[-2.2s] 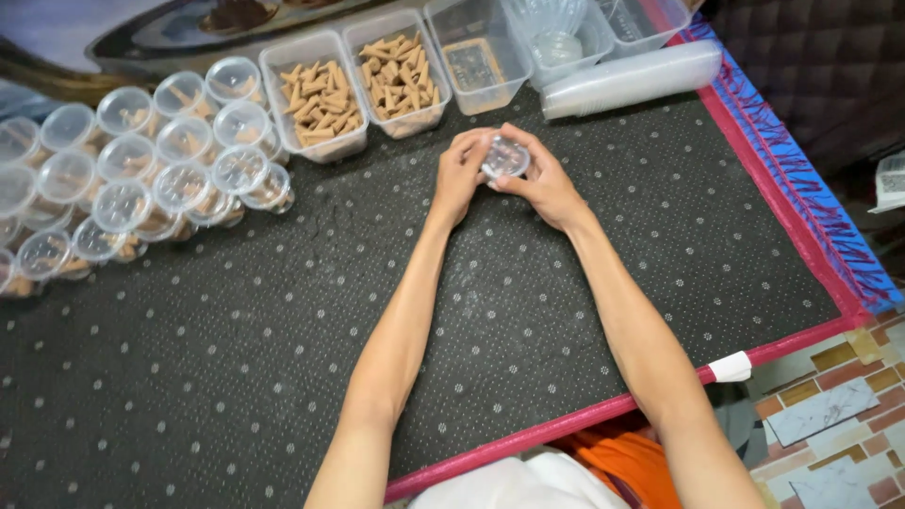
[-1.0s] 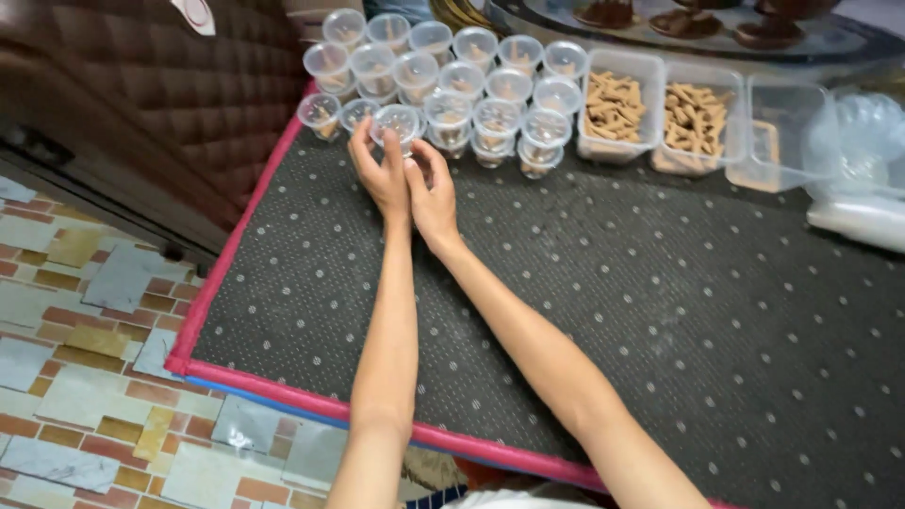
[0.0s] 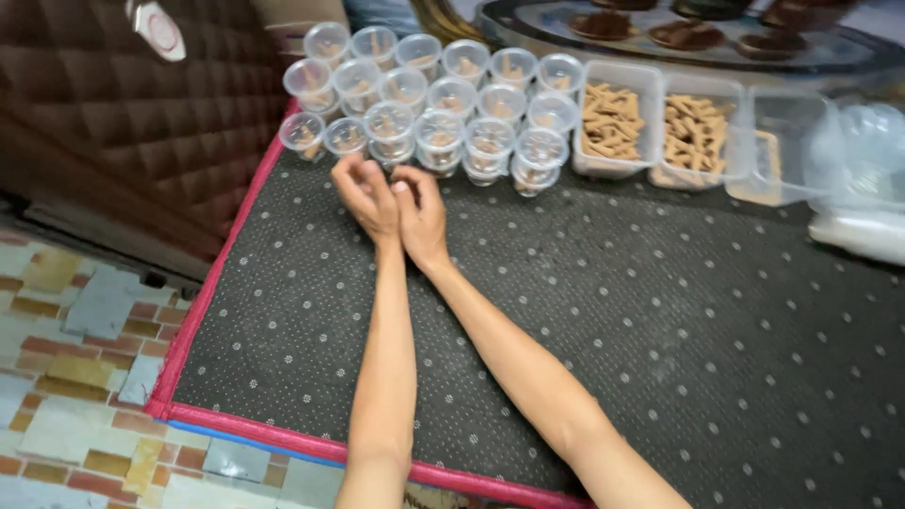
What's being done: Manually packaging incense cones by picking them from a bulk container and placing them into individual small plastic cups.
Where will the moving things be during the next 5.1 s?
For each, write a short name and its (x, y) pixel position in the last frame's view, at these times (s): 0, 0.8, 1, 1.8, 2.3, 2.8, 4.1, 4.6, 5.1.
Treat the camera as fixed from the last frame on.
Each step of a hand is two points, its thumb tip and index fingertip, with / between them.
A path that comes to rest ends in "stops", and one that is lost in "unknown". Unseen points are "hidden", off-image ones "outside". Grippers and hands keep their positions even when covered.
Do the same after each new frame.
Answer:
small clear plastic cup: hidden hidden hidden (872, 233) (825, 230) (660, 205) (667, 203) (668, 200) (676, 200)
left hand: (366, 165)/(357, 157) (849, 280)/(857, 261) (893, 259)/outside (862, 255)/(874, 215) (807, 249)/(814, 212) (659, 228)/(637, 202) (659, 229)/(644, 198) (660, 221)/(645, 194) (662, 223)/(659, 181)
right hand: (399, 184)/(396, 167) (863, 290)/(866, 270) (899, 281)/outside (890, 276)/outside (891, 275)/outside (821, 187)/(813, 173) (715, 149)/(714, 140) (693, 160)/(686, 189) (709, 161)/(706, 157)

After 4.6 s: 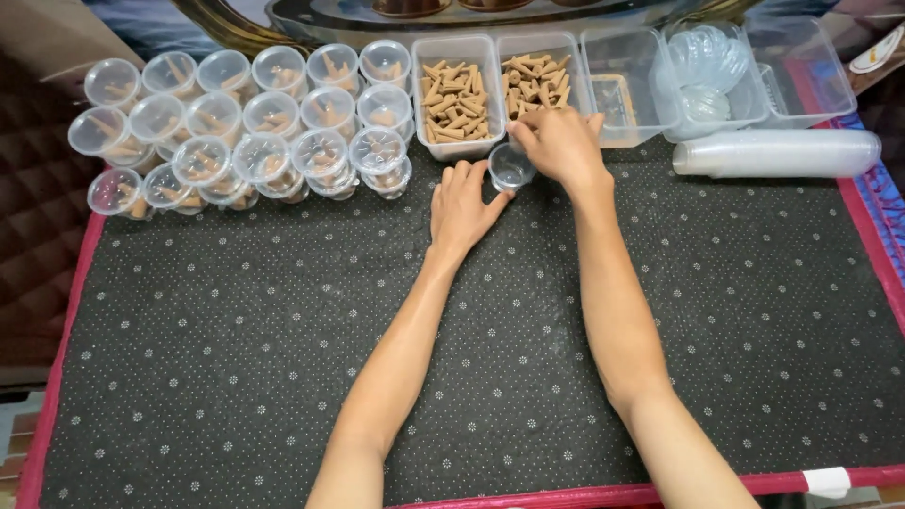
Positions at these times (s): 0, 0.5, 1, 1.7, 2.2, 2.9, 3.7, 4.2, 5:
tan incense cone: hidden (525, 123) (510, 167) hidden hidden hidden (509, 162) stops
left hand: (508, 192)/(489, 168) (509, 193)/(494, 152) (507, 198)/(498, 150) stops
right hand: (515, 125)/(520, 154) (528, 123)/(525, 120) (516, 163)/(511, 162) (519, 104)/(533, 140) (522, 107)/(530, 137) (518, 154)/(507, 145) (542, 101)/(541, 110) (520, 100)/(523, 118) (526, 99)/(533, 102)

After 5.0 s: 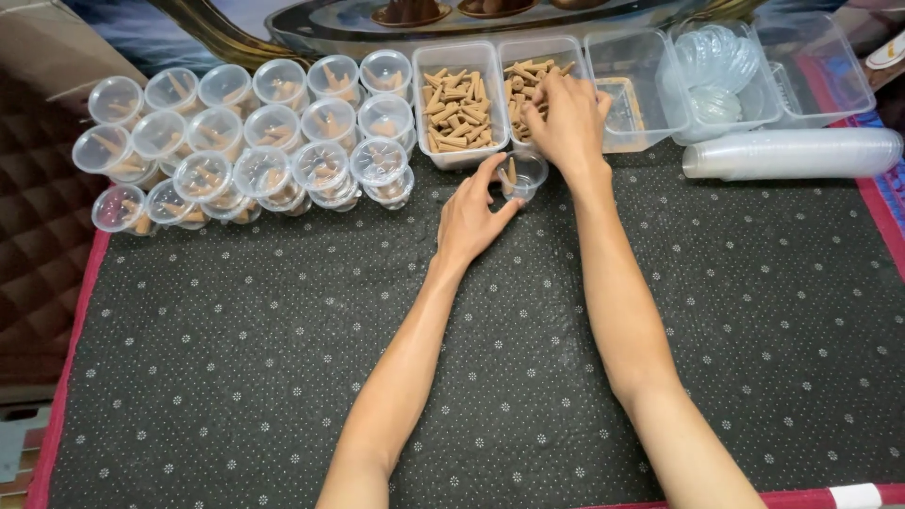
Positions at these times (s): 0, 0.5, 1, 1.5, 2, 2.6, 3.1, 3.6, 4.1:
tan incense cone: hidden hidden hidden hidden hidden hidden hidden (515, 128) (519, 166)
right hand: (528, 106)/(536, 109) (530, 174)/(513, 140) (518, 178)/(508, 177) (537, 116)/(539, 132) (514, 106)/(519, 134) (518, 116)/(519, 129) (521, 118)/(527, 145) (513, 134)/(518, 132) (529, 177)/(514, 163)

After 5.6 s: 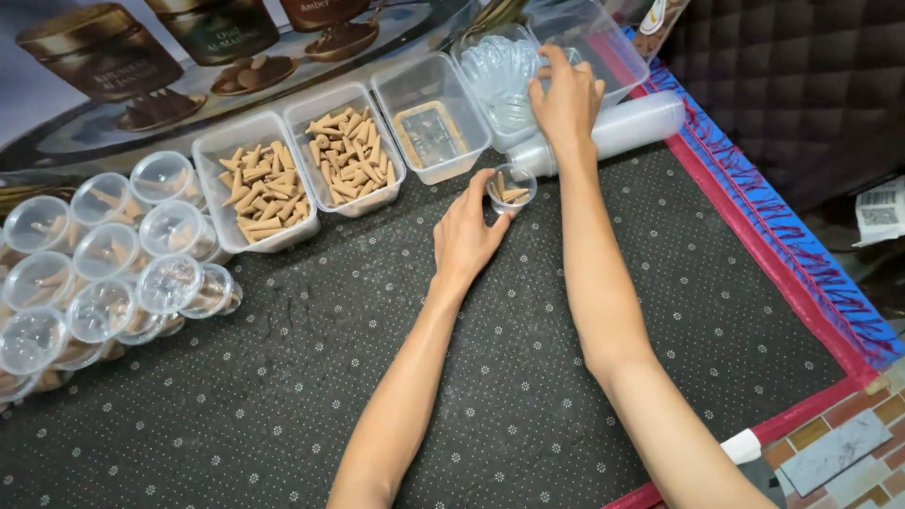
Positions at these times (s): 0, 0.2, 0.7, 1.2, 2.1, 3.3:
round clear plastic lid: hidden hidden (565, 45) (526, 187) (506, 257) (503, 243)
left hand: (509, 211)/(492, 172) (508, 212)/(490, 172) (499, 218)/(488, 172) (475, 211)/(455, 181) (487, 240)/(497, 234) (493, 235)/(488, 219)
right hand: (534, 79)/(539, 49) (536, 79)/(539, 48) (584, 61)/(582, 38) (554, 180)/(546, 162) (510, 231)/(502, 213) (512, 223)/(519, 220)

